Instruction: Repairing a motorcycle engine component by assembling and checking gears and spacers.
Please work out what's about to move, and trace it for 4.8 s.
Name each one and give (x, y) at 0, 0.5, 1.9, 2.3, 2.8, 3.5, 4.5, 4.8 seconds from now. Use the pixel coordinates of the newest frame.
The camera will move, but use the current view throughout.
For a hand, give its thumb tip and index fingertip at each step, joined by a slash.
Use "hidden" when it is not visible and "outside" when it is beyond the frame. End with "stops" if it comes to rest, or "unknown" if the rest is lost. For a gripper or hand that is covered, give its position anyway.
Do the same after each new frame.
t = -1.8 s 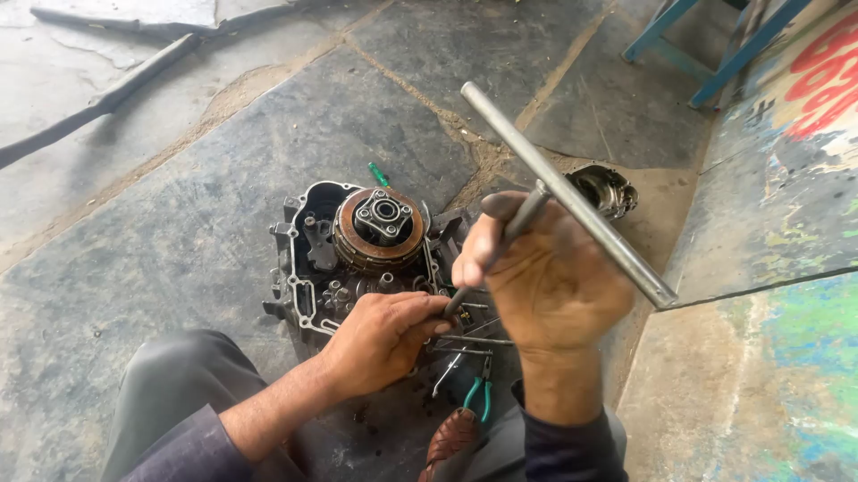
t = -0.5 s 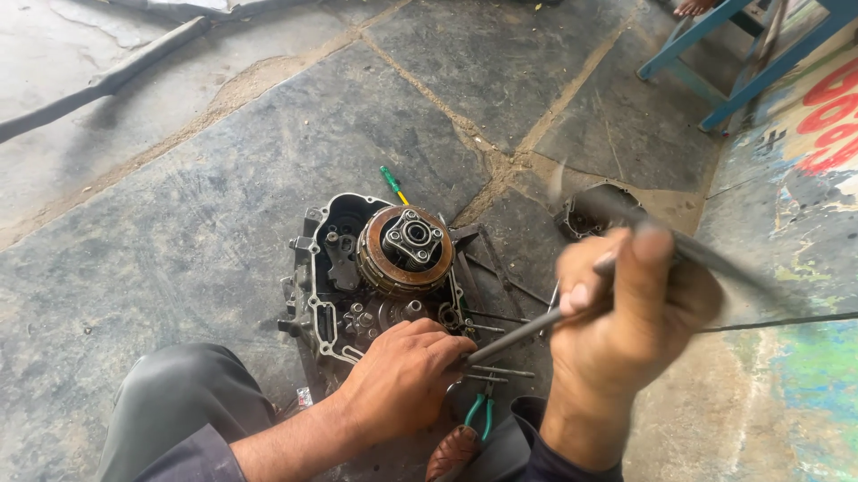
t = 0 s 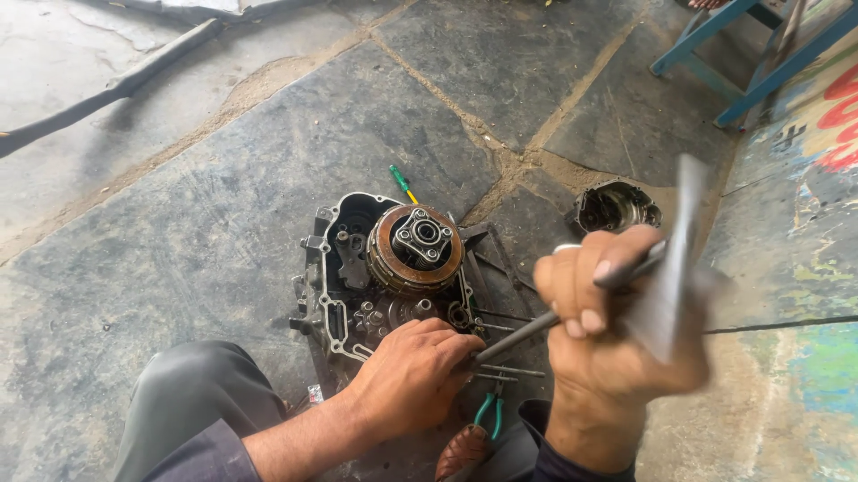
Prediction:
large steel T-handle socket wrench: (630, 277) (626, 299) (631, 302) (638, 326) (637, 324) (627, 296) (617, 312) (638, 319)
left hand: (465, 376)/(479, 347) (460, 375)/(476, 348) (430, 371)/(471, 345) (429, 374)/(470, 346) (429, 372)/(469, 346) (451, 376)/(470, 348) (453, 380)/(471, 351) (463, 387)/(472, 353)
right hand: (701, 275)/(610, 281) (746, 227)/(640, 322) (661, 297)/(612, 285) (648, 252)/(613, 295) (638, 260)/(631, 305) (675, 302)/(619, 302) (691, 316)/(613, 309) (611, 245)/(636, 297)

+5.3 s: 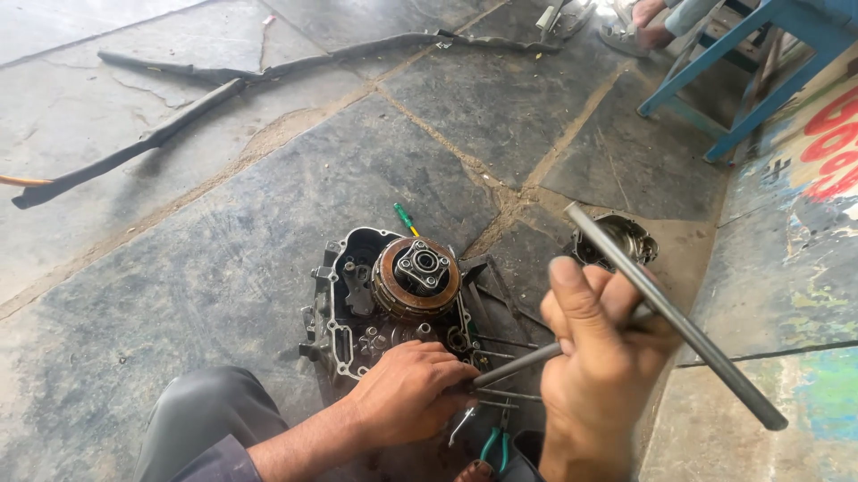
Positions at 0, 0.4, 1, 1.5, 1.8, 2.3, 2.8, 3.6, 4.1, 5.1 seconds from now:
large steel T-handle socket wrench: (610, 325) (586, 296) (605, 330) (617, 329) (590, 316) (585, 305) (576, 311) (593, 327) (557, 306) (576, 295)
right hand: (618, 304)/(586, 314) (697, 295)/(591, 304) (591, 276)/(595, 291) (616, 266)/(618, 310) (667, 303)/(600, 297) (664, 319)/(580, 300) (636, 304)/(577, 311) (663, 315)/(561, 309) (674, 299)/(552, 312) (647, 294)/(617, 297)

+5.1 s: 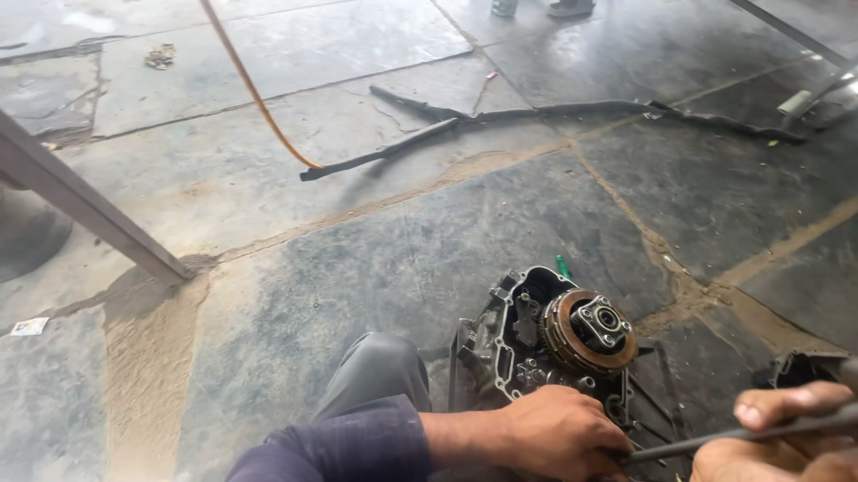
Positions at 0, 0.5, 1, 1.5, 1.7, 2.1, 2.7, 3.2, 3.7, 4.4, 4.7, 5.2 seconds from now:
large steel T-handle socket wrench: (764, 431) (769, 426) (777, 419) (788, 408) (767, 400) (785, 415) (786, 402) (813, 406) (796, 408) (813, 431) (837, 412) (840, 423)
left hand: (616, 480)/(622, 455) (615, 427)/(632, 416) outside/(653, 456) (671, 466)/(684, 448) (655, 451)/(648, 429) (676, 458)/(700, 442) (667, 472)/(671, 446) (668, 468)/(659, 440) (661, 461)/(657, 437) (670, 465)/(663, 431) (659, 458)/(666, 435) (596, 464)/(631, 439)

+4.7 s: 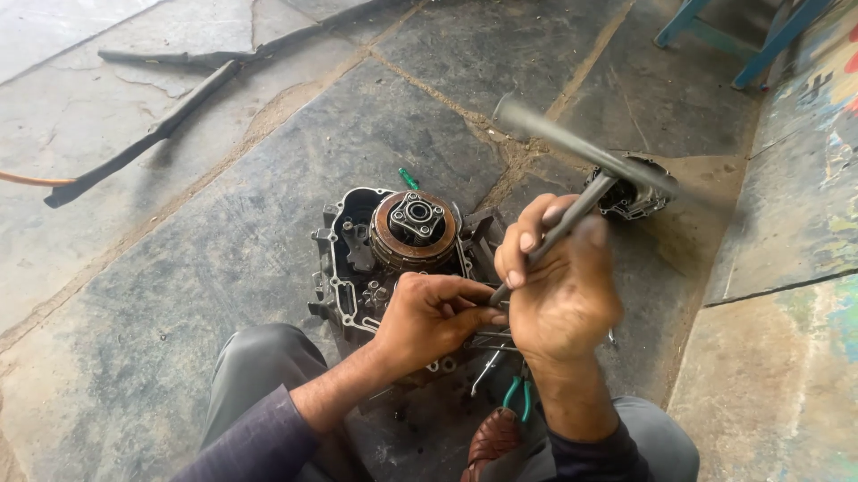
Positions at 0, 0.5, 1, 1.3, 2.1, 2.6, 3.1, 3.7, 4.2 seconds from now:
large steel T-handle socket wrench: (574, 217) (579, 226) (567, 227) (604, 248) hidden hidden hidden hidden hidden
slim steel T-handle socket wrench: (591, 274) (591, 274) (591, 274) (591, 274) (591, 274) (591, 274) (591, 274) (662, 203) (498, 230)
small dark metal gear assembly: hidden (453, 330) (456, 320) (458, 325) (423, 284) (371, 328) (394, 326) (424, 323) (435, 281)
left hand: (495, 319)/(497, 297) (455, 350)/(478, 313) (481, 349)/(468, 317) (474, 346)/(480, 315) (414, 280)/(423, 253) (387, 335)/(390, 319) (389, 380)/(392, 377) (444, 332)/(447, 299) (463, 279)/(467, 253)
right hand: (600, 222)/(550, 222) (623, 215)/(560, 223) (606, 218)/(551, 218) (633, 209)/(574, 213) (654, 403)/(635, 417) (587, 371)/(583, 376) (543, 276)/(536, 287) (673, 218)/(680, 215) (580, 180)/(578, 149)

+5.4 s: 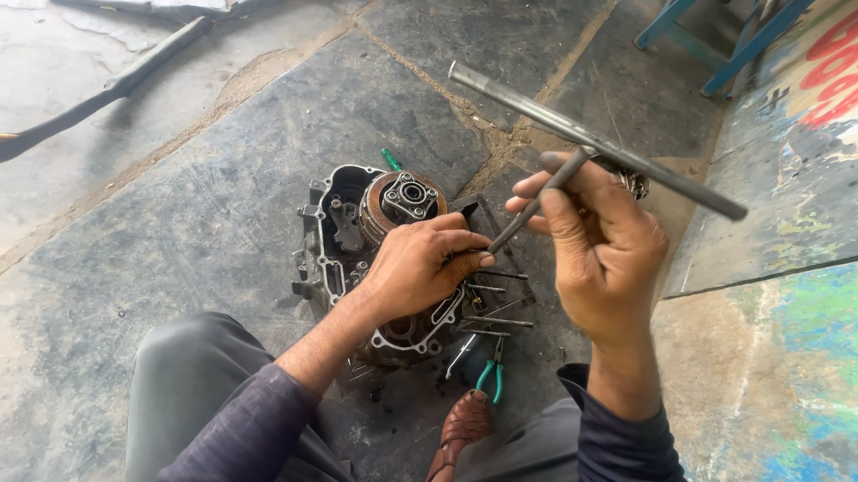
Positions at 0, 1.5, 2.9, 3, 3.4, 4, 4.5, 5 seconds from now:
slim steel T-handle socket wrench: (552, 185) (565, 164) (558, 175) (562, 171) (562, 183) (578, 186) (685, 195) (567, 352)
small dark metal gear assembly: (456, 257) (469, 248) (458, 249) (460, 248) (458, 254) (458, 274) (471, 257) (489, 309)
left hand: (490, 263)/(486, 245) (496, 256)/(499, 228) (499, 260)/(485, 238) (504, 261)/(488, 236) (501, 266)/(494, 238) (463, 294)/(440, 278) (473, 270)/(453, 257) (492, 270)/(505, 276)
right hand: (550, 188)/(549, 157) (575, 171)/(529, 184) (587, 173)/(547, 169) (585, 173)/(546, 181) (596, 171)/(541, 171) (619, 167)/(558, 192) (755, 187)/(681, 214) (612, 296)/(580, 324)

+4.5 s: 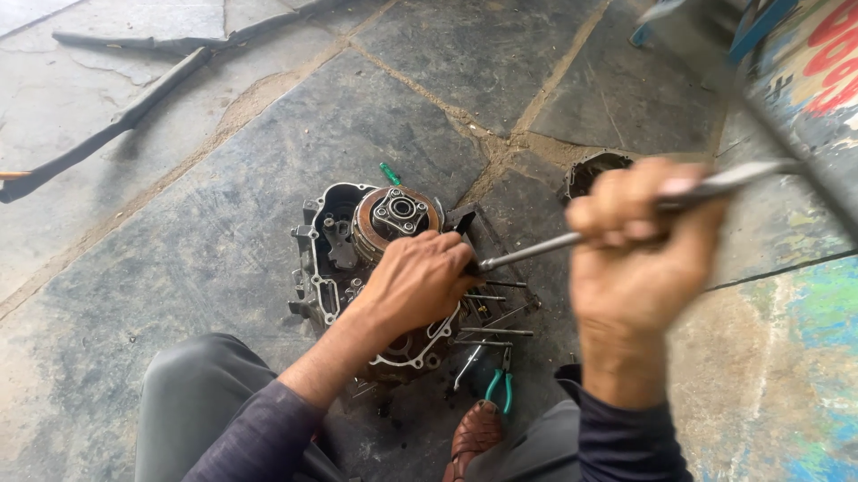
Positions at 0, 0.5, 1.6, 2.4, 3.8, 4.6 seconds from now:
slim steel T-handle socket wrench: (670, 204) (566, 364) hidden (557, 421) hidden hidden
small dark metal gear assembly: (468, 268) (483, 323) hidden hidden (380, 302) (388, 305)
left hand: (471, 281)/(450, 269) (484, 283)/(498, 288) (457, 327)/(485, 300) unknown
right hand: (749, 190)/(672, 221) (611, 305)/(579, 335) (612, 429)/(605, 447) (588, 427)/(587, 420) (403, 299)/(401, 277) (411, 303)/(403, 280)

